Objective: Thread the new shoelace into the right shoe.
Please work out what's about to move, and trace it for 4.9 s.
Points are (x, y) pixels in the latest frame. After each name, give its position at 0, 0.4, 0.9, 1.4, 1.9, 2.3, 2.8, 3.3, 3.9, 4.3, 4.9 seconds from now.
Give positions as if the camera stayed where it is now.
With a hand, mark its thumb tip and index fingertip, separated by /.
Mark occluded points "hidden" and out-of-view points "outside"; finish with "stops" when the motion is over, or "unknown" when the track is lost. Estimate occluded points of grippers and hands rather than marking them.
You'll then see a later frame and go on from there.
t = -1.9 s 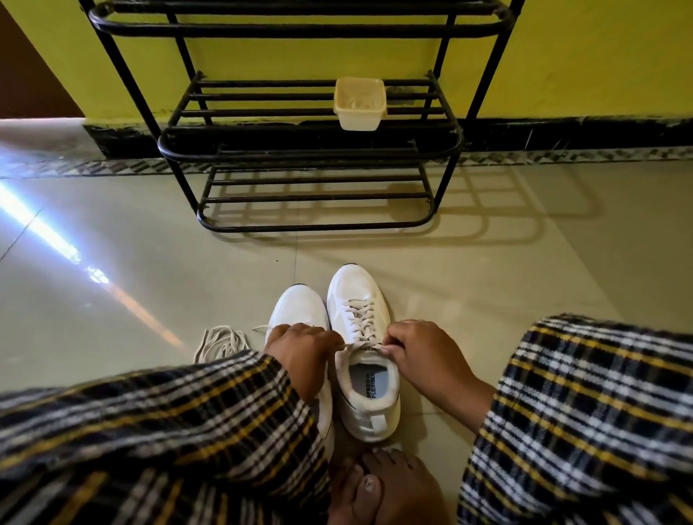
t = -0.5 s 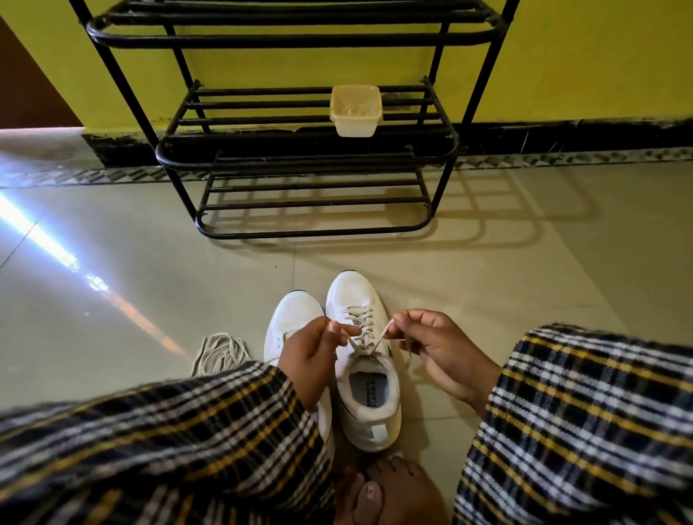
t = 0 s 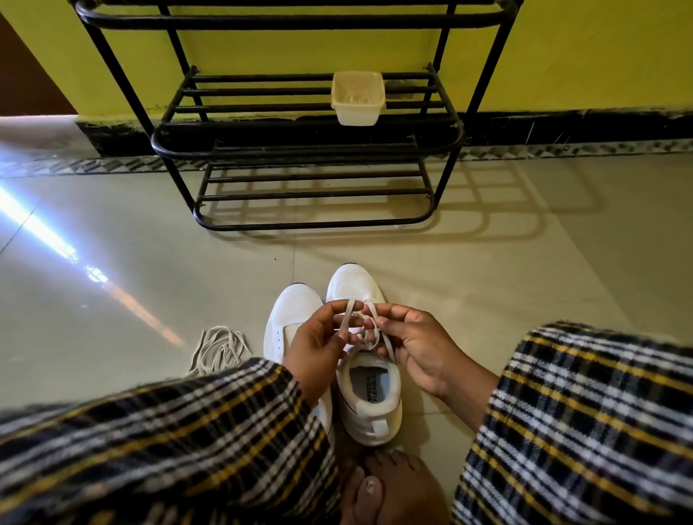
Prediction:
off-white shoelace: (363, 330) (365, 325) (363, 325) (362, 327) (364, 328) (362, 330) (369, 334) (368, 333) (372, 338) (373, 347) (414, 320)
left hand: (347, 326)/(362, 307) (355, 328)/(376, 328) (363, 340)/(356, 323) (361, 327)/(356, 332) (363, 337)/(365, 318) (366, 332)/(363, 326) (364, 347)/(358, 335) (362, 333)/(364, 327) (343, 359)/(359, 350) (314, 326)/(329, 323) (378, 359)/(355, 345)
right hand: (372, 320)/(363, 314) (370, 325)/(358, 309) (357, 338)/(361, 328) (365, 334)/(363, 331) (369, 340)/(364, 336) (368, 336)/(364, 338) (366, 330)/(356, 311) (363, 336)/(383, 341) (384, 342)/(397, 352) unknown

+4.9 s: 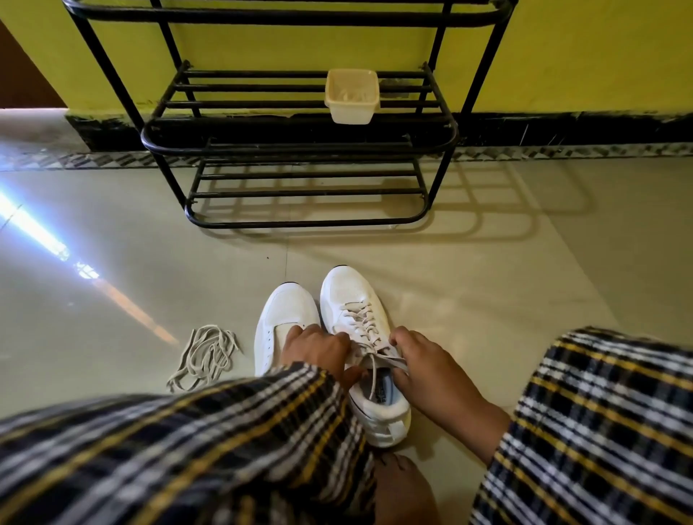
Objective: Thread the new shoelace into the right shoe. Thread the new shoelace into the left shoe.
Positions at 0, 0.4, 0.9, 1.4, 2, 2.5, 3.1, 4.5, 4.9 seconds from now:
white sneaker (right foot): (365, 354) (402, 341) (395, 329) stops
white sneaker (left foot): (279, 337) (279, 337) (281, 371) (298, 349) (311, 336) stops
off-white shoelace: (204, 357) (204, 357) (204, 357) (203, 357) (213, 387) (211, 358) (283, 283) (250, 169) (304, 266)
left hand: (368, 360)/(346, 345) (401, 338)/(382, 325) (276, 385)/(273, 373) (192, 342)/(176, 340) (204, 374)/(205, 370) (207, 338)/(210, 347) (270, 245)/(282, 247) outside (240, 128)/(246, 149)
right hand: (387, 365)/(391, 338) (420, 363)/(422, 330) (304, 380)/(279, 353) (291, 323)/(298, 320) (244, 350)/(240, 352) (240, 334)/(238, 333) (352, 278)/(337, 268) outside (358, 277)/(363, 274)

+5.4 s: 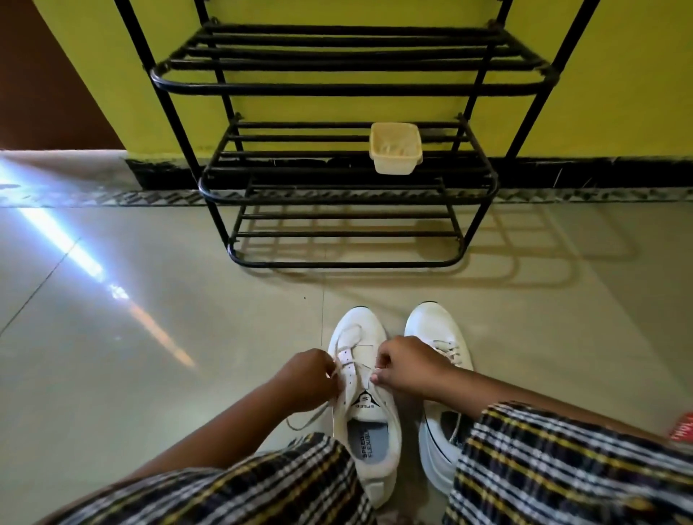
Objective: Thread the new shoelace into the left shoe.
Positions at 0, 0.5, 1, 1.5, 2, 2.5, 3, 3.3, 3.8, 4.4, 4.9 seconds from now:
off-white shoelace: (346, 366) (353, 305) (319, 372) (377, 209) (433, 247) (374, 200) (372, 241) (381, 253) (362, 251) (395, 291) (396, 247)
left hand: (337, 376)/(332, 376) (270, 368)/(285, 377) (310, 252)/(330, 248) outside outside (342, 95)/(351, 106) (371, 89)/(383, 115) (294, 100)/(302, 124) (376, 108)/(391, 132) (381, 116)/(395, 138) (339, 98)/(356, 115)
right hand: (368, 376)/(379, 372) (512, 262)/(512, 258) (456, 227)/(446, 226) outside (429, 137)/(418, 158) (414, 118)/(415, 142) (401, 98)/(406, 115) (447, 126)/(443, 148) (393, 108)/(397, 127) (406, 113)/(411, 127) (426, 126)/(426, 147)

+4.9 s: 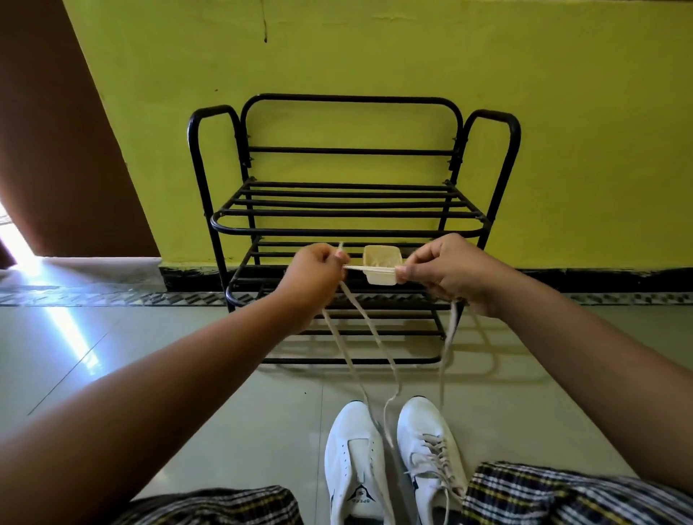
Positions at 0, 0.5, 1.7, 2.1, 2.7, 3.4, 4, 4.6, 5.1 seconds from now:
off-white shoelace: (380, 346) (311, 281) (295, 321) (300, 299) (338, 382) (357, 359) (356, 357) (416, 324) (358, 336)
left hand: (342, 251)/(352, 259) (284, 281)/(287, 294) (281, 245)/(290, 252) (286, 293)/(285, 305) (349, 253)/(358, 256) (367, 235)/(381, 231) (368, 230)/(383, 224) (296, 247)/(309, 232) (370, 298)/(372, 303)
right hand: (394, 271)/(395, 282) (462, 227)/(450, 200) (412, 277)/(404, 285) (427, 223)/(411, 222) (417, 234)/(403, 252) (380, 254)/(372, 275) (367, 256)/(366, 266) (403, 295)/(396, 310) (370, 289)/(370, 303)

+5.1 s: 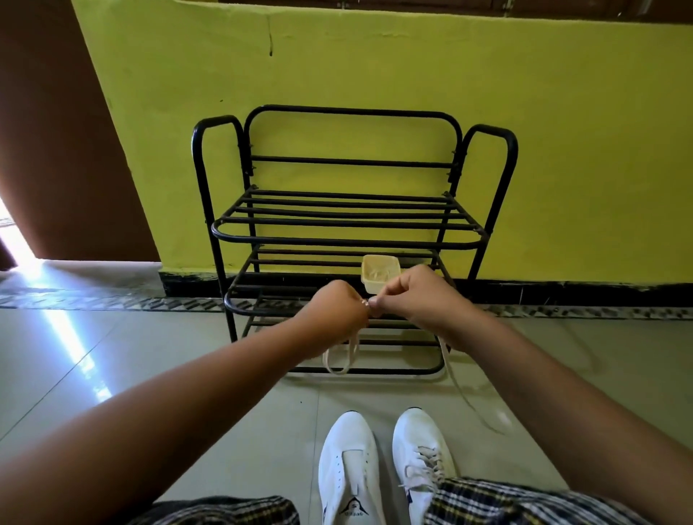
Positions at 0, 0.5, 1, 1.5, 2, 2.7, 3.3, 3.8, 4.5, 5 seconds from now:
white sneaker (left foot): (351, 485) (351, 485) (351, 485) (351, 485) (351, 485) (353, 506) (353, 505) (352, 505) (349, 506) (347, 509)
off-white shoelace: (353, 346) (356, 335) (341, 303) (329, 322) (275, 396) (289, 501) (278, 452) (274, 459) (266, 467) (272, 461)
left hand: (366, 308)/(369, 313) (316, 292)/(320, 302) (321, 284)/(328, 293) (263, 307)/(274, 303) (256, 322)/(264, 324) (326, 449)/(327, 456) (323, 449)/(327, 458) (338, 449)/(336, 454) (328, 454)/(325, 458) (342, 458)/(322, 459)
right hand: (366, 299)/(365, 313) (395, 297)/(387, 311) (394, 300)/(390, 318) (431, 319)/(426, 338) (313, 350)/(312, 354) (337, 461)/(343, 472) (341, 478)/(336, 470) (341, 484)/(351, 488) (337, 491)/(324, 465) (338, 504)/(335, 469)

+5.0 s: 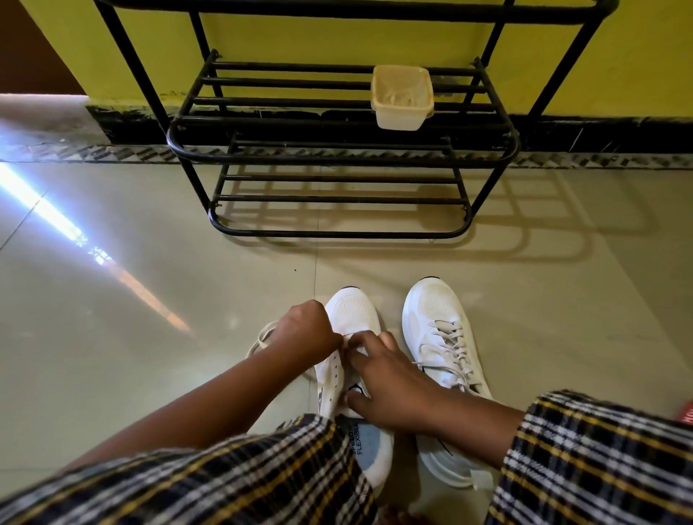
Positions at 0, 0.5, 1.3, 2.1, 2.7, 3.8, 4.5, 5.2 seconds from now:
off-white shoelace: (262, 339) (263, 337) (260, 344) (257, 353) (266, 346) (275, 348) (270, 347) (258, 347)
left hand: (345, 334)/(322, 335) (329, 334)/(321, 342) (324, 342)/(316, 353) (348, 323)/(347, 301) (353, 333)/(354, 336) (357, 341)/(363, 341) (363, 331)/(357, 324) (362, 343)/(361, 318)
right hand: (341, 386)/(337, 347) (332, 407)/(339, 354) (346, 334)/(344, 335) (358, 310)/(365, 312) (378, 357)/(386, 366) (367, 352)/(380, 367) (367, 327)/(366, 339) (368, 306)/(368, 311)

